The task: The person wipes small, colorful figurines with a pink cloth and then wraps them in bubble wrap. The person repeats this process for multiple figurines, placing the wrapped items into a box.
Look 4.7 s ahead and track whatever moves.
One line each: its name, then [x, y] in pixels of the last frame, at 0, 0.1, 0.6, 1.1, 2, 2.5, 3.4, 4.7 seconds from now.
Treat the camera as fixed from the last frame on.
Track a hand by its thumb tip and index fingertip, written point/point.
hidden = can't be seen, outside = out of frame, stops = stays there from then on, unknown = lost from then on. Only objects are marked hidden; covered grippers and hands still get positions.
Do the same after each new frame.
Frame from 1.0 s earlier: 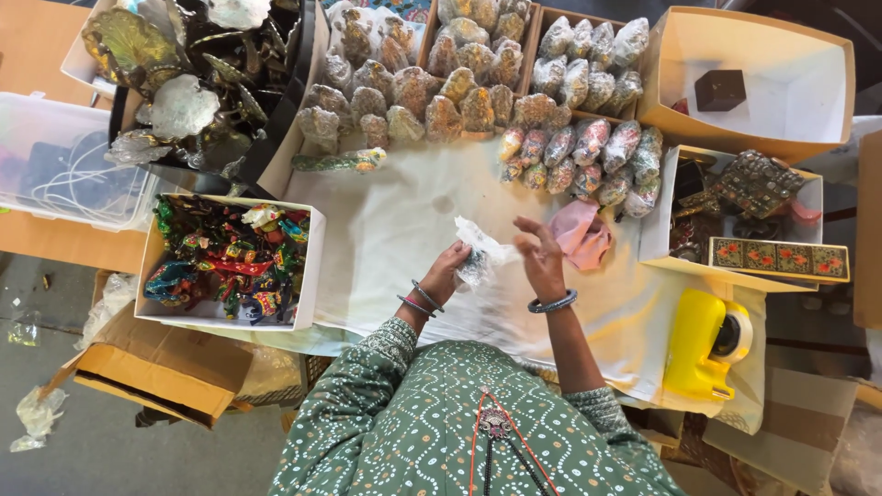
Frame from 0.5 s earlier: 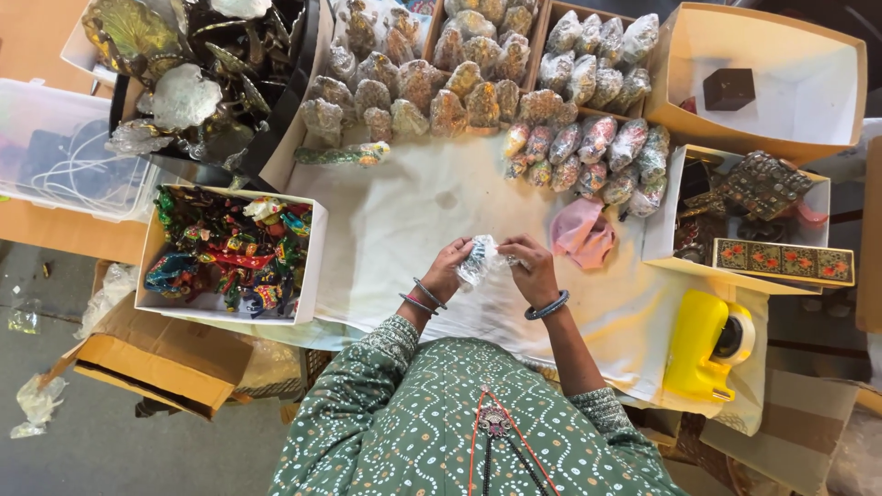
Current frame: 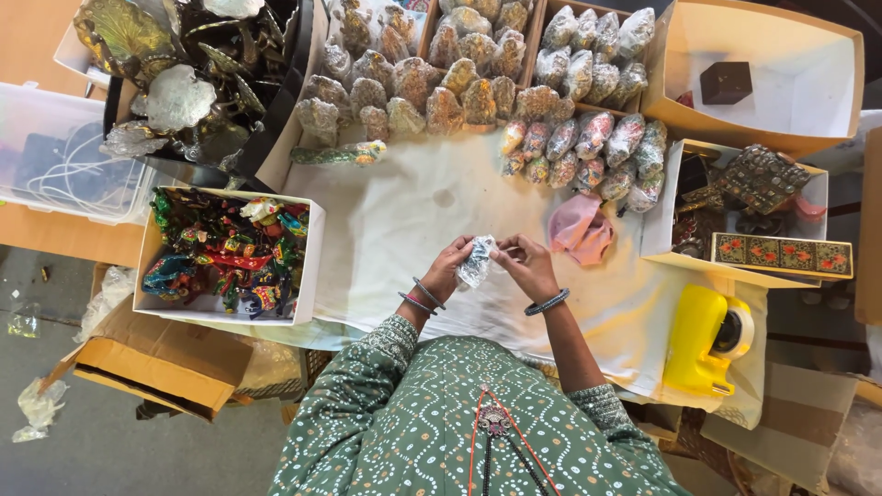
right hand: [497, 252]/[502, 251] [495, 254]/[500, 247] [481, 262]/[485, 251] [487, 251]/[484, 243] [472, 261]/[472, 249] [466, 283]/[466, 266] [485, 246]/[487, 241] [480, 258]/[486, 253]

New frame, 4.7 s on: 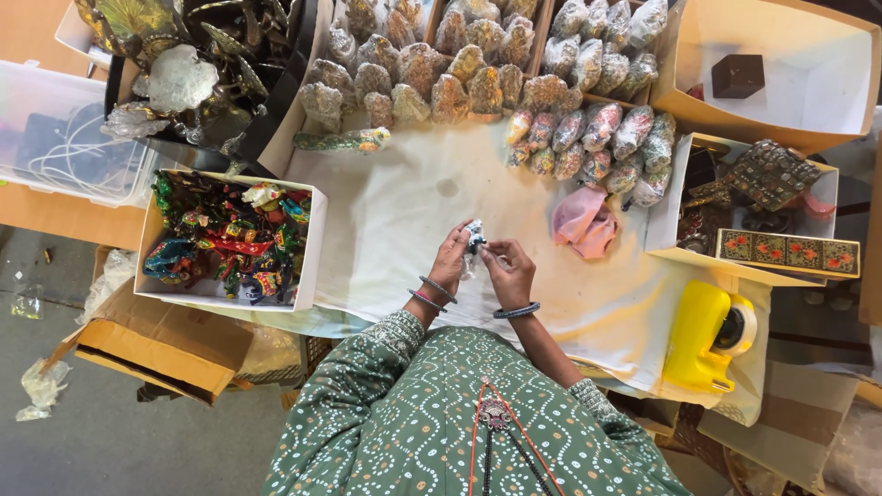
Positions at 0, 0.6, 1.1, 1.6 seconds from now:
right hand: [484, 250]/[490, 244] [474, 256]/[485, 249] [467, 254]/[483, 240] [468, 265]/[481, 239]

